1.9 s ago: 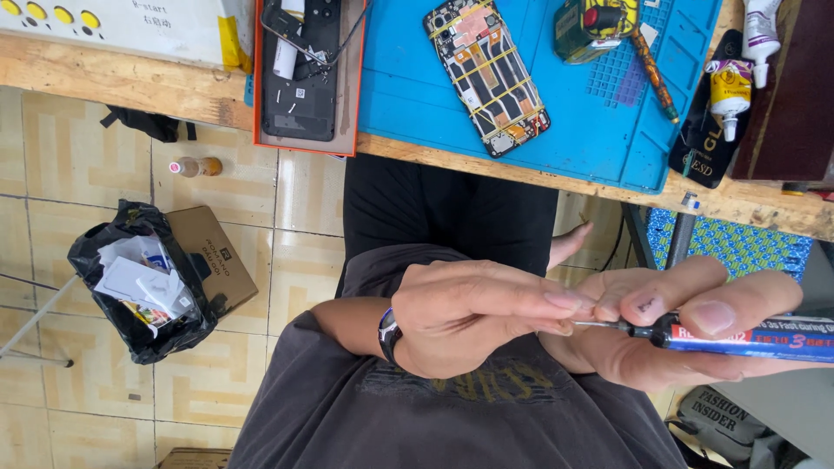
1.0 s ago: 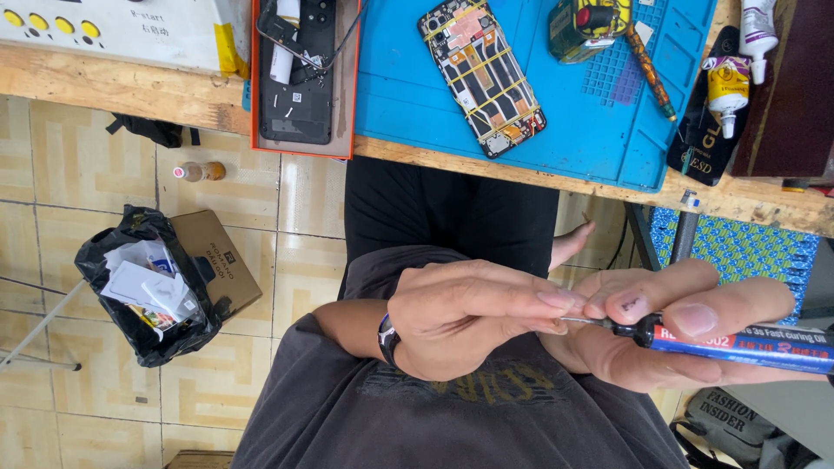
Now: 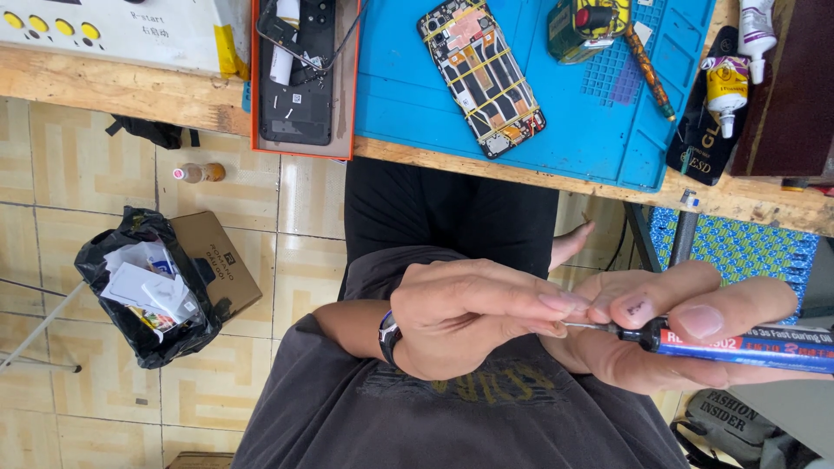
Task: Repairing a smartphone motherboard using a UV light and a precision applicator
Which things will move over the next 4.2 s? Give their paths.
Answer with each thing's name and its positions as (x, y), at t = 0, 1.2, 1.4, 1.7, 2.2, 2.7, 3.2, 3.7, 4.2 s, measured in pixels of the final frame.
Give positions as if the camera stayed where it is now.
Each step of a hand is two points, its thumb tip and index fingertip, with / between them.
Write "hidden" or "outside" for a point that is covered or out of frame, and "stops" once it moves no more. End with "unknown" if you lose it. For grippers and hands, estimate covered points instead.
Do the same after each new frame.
blue UV glue syringe: (732, 344) (769, 167) (688, 136) (636, 120) (648, 128) (661, 135) stops
green and yellow UV lamp: (588, 29) (588, 29) (588, 29) (588, 29) (588, 29) (590, 13) (622, 99) (573, 129) (573, 121)
tiny phone component: (558, 324) (553, 286) (558, 288) (557, 281) (556, 284) (546, 277) (524, 134) (516, 140) (519, 141)
left hand: (546, 329)/(553, 306) (549, 287)/(564, 273) (551, 290)/(565, 272) (555, 292)/(563, 269) (553, 294)/(556, 268) (552, 287)/(552, 261) (514, 149)/(511, 130) stops
right hand: (726, 366)/(694, 321) (751, 180)/(765, 160) (651, 151)/(739, 71) (612, 138)/(654, 55) (561, 68)/(604, 8) (585, 22)/outside (688, 120)/(681, 91) (625, 155)/(651, 106) (627, 152)/(631, 106)

